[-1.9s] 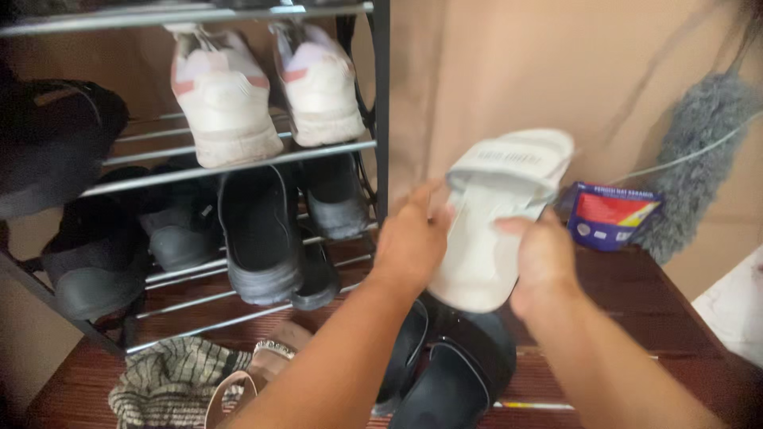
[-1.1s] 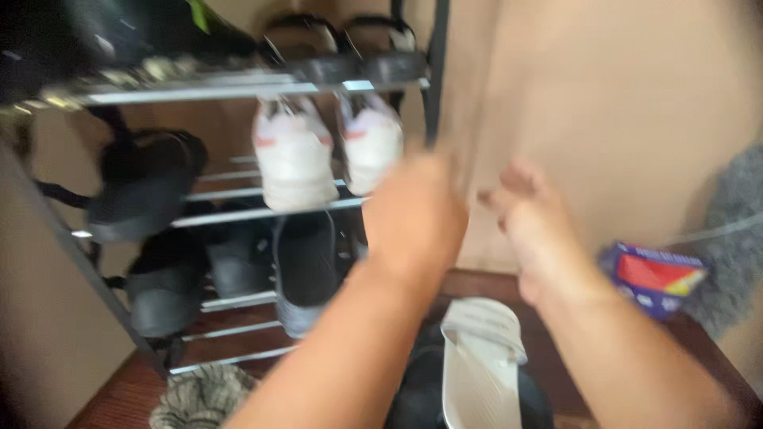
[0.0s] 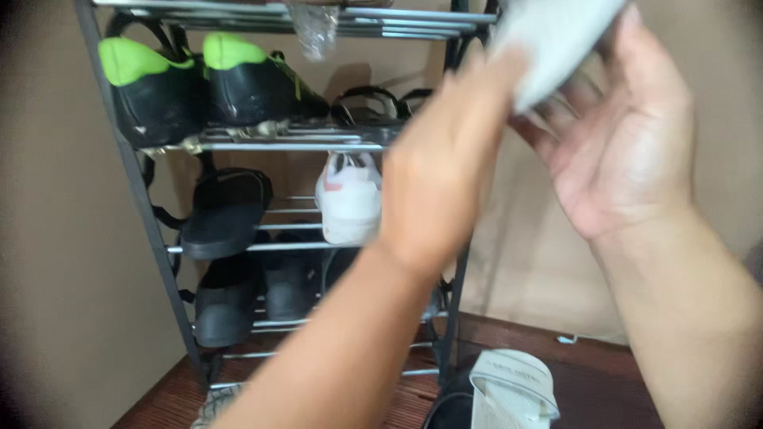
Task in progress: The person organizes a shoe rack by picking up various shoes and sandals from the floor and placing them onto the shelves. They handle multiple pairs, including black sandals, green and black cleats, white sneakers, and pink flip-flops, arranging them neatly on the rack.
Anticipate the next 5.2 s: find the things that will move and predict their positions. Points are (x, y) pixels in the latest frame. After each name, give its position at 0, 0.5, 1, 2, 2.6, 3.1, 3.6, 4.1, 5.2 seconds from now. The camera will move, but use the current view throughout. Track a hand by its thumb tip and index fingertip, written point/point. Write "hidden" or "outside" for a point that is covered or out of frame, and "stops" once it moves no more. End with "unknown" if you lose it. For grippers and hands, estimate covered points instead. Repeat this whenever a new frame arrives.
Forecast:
white hotel slide: (556, 42) (530, 319) (508, 414) (515, 368) stops
tan sandal with clear heel: outside outside outside outside (243, 315) (384, 51) outside (478, 9) outside
left hand: (480, 128)/(501, 78) (508, 401)/(532, 365) (397, 423)/(391, 377) outside (154, 341)/(180, 347) (350, 53)/(372, 61) outside (497, 66)/(458, 32) (419, 45)/(422, 40)
right hand: (637, 20)/(570, 4) (556, 323)/(558, 291) (467, 361)/(487, 328) outside (200, 396)/(213, 349) (422, 48)/outside outside (487, 59)/(497, 7) (463, 42)/outside

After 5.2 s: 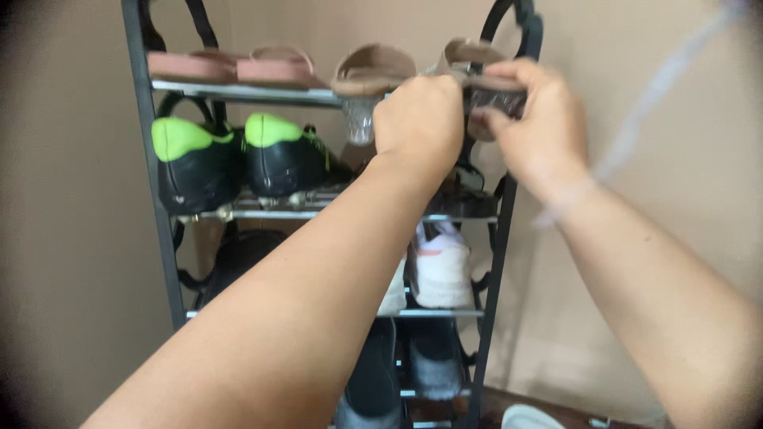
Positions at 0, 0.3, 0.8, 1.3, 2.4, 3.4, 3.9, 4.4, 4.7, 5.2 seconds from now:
tan sandal with clear heel: (486, 79) (487, 80) (480, 84) (489, 45) (468, 55) (480, 57) stops
left hand: (438, 114)/(441, 109) (437, 118)/(436, 111) (463, 142)/(450, 99) (449, 143)/(444, 91) (450, 136)/(446, 81) (446, 144)/(445, 81) (448, 150)/(441, 83) (446, 131)/(441, 76) (391, 88)/(383, 16) (383, 110)/(353, 57)
right hand: (480, 115)/(488, 77) (477, 107)/(500, 64) (477, 110)/(493, 80) (494, 44)/(505, 25) (475, 69)/(509, 44) (476, 73)/(503, 34) (512, 146)/(546, 115) (502, 164)/(498, 158) (497, 172)/(495, 156) (496, 171)/(496, 155)

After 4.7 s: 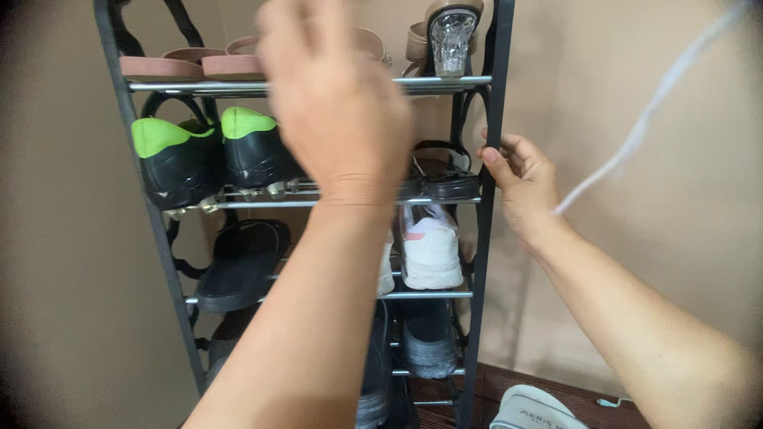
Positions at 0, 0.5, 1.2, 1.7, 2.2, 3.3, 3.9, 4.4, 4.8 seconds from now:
tan sandal with clear heel: (373, 50) (358, 63) (372, 8) (375, 24) (368, 40) (374, 26) (373, 28) (374, 54) (374, 54)
pink flip-flop: (234, 62) (234, 62) (234, 62) (234, 62) (234, 62) (234, 62) (234, 62) (275, 66) (298, 68)
left hand: (362, 73)/(342, 2) (363, 96)/(328, 45) (381, 27)/outside (382, 42)/outside (463, 32)/(472, 22) (387, 63)/(339, 3) (392, 70)/outside (311, 65)/outside (289, 73)/(292, 76)

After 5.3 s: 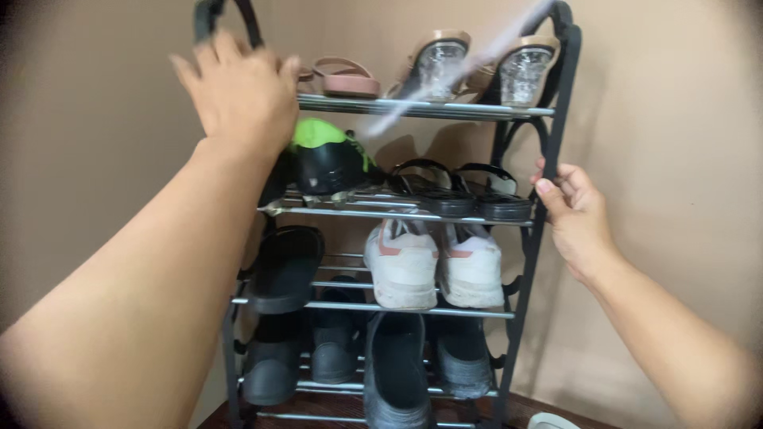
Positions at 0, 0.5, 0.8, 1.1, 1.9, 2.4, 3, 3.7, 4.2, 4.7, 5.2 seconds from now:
pink flip-flop: (304, 80) (296, 77) (288, 78) (281, 79) (259, 82) (259, 82) (259, 82) (259, 82) (259, 82) hidden hidden
black and green cleat: (330, 158) (330, 158) (330, 158) (330, 158) (330, 158) (341, 154) (344, 146) (334, 200) (416, 264) (357, 283) (322, 302)
left hand: (291, 65)/(270, 60) (294, 94)/(281, 62) (343, 160)/(319, 105) (448, 252)/(441, 212) (345, 226)/(352, 189) (340, 167)/(292, 115) (364, 175)/(310, 104) (367, 229)/(262, 138) (443, 295)/(343, 196) (368, 347)/(265, 258) (341, 359)/(242, 279)
right hand: (540, 181)/(538, 166) (543, 175)/(541, 161) (544, 174)/(541, 159) (541, 177)/(542, 160) (533, 183)/(536, 160) (534, 188)/(539, 162) (535, 185)/(538, 158) (551, 202)/(556, 176) (518, 241)/(505, 222) (463, 230)/(431, 239) (392, 250)/(376, 244)

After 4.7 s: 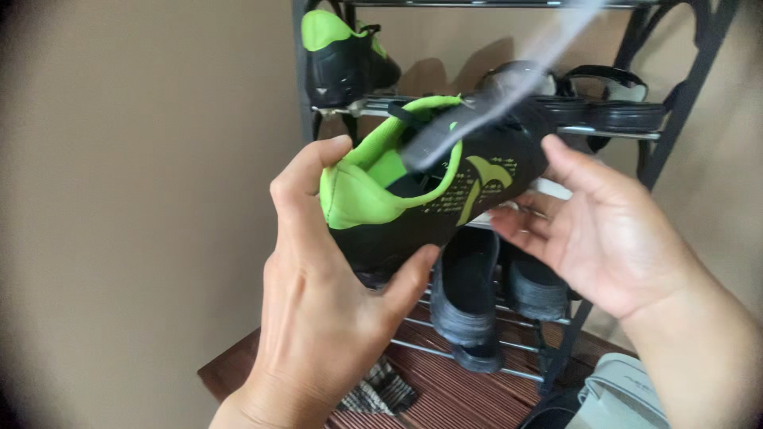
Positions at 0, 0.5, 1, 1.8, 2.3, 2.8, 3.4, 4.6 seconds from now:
black and green cleat: (429, 179) (399, 186) (454, 194) (730, 228) (715, 230) (738, 241) (715, 245) (710, 247)
black strappy sandal: (531, 93) (531, 93) (522, 89) (507, 83) (504, 94) (440, 79) (481, 84) (527, 87)
left hand: (431, 255)/(326, 141) (402, 261)/(303, 151) (240, 73)/(208, 28) (559, 154)/(541, 112) (478, 129)/(480, 108) (406, 110)/(404, 104) (452, 103)/(459, 95) (547, 111)/(505, 111)
right hand: (556, 142)/(508, 156) (465, 156)/(444, 154) (531, 143)/(511, 141) outside outside outside outside outside/(753, 173)

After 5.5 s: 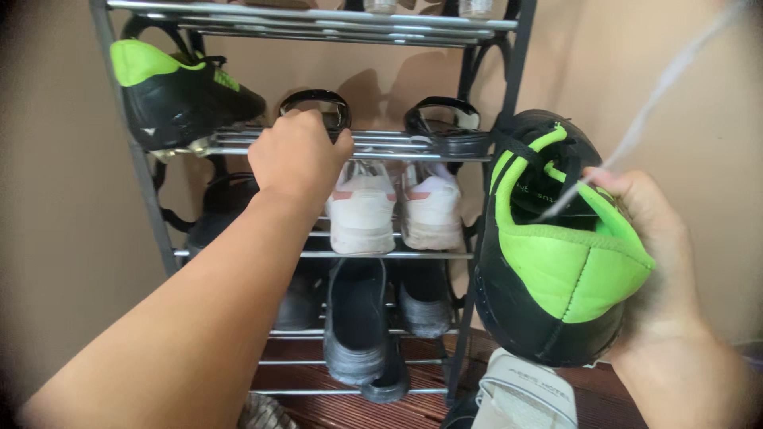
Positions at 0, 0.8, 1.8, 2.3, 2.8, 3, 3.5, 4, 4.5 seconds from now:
black and green cleat: (558, 241) (575, 232) (576, 244) (514, 258) (461, 131) (446, 116) (465, 115) (461, 108) (448, 103)
black strappy sandal: (314, 116) (270, 124) stops
black strappy sandal: (448, 126) (417, 119) (342, 130) (332, 118) stops
left hand: (349, 137)/(318, 137) (433, 159)/(434, 124) (332, 194)/(338, 138) (344, 128)/(335, 118) (424, 83)/(432, 108) (419, 73)/(431, 94) (431, 56)/(430, 98) (462, 148)/(419, 100) (225, 93)/(149, 29)
right hand: (605, 174)/(562, 179) (632, 164)/(596, 170) (629, 182)/(582, 182) (555, 176)/(511, 159) (511, 105)/(481, 122) (500, 134)/(487, 130) (463, 173)/(506, 114) (468, 165)/(506, 105) (441, 167)/(455, 99)

